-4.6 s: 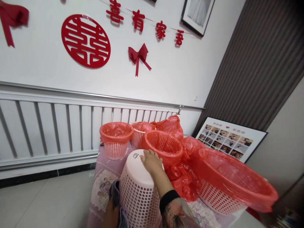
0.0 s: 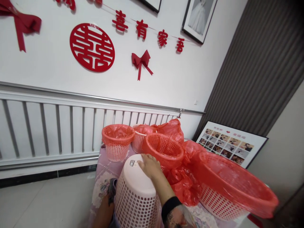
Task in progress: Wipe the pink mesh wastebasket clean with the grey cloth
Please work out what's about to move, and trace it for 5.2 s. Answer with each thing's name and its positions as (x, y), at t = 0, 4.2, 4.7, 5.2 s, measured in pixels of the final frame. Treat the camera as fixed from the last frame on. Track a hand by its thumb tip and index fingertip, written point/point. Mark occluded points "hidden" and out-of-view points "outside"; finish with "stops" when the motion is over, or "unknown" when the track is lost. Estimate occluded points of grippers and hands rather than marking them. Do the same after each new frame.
pink mesh wastebasket: (138, 193) (146, 198) (140, 196) (146, 199)
grey cloth: (113, 192) (132, 187) (112, 197) (133, 186)
left hand: (113, 203)/(114, 191) (123, 199)/(125, 180) (110, 214)/(109, 204) (123, 200)/(125, 180)
right hand: (139, 161)/(142, 154) (144, 164)/(148, 160) stops

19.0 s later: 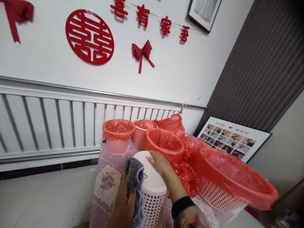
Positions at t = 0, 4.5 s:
grey cloth: (136, 185) (132, 169)
left hand: (130, 189)/(128, 175) (133, 167)/(139, 160)

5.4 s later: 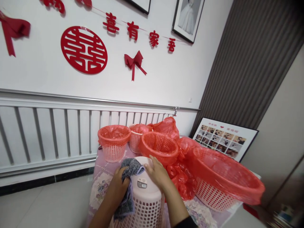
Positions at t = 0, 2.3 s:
right hand: (145, 165)/(150, 156) (141, 160)/(144, 154)

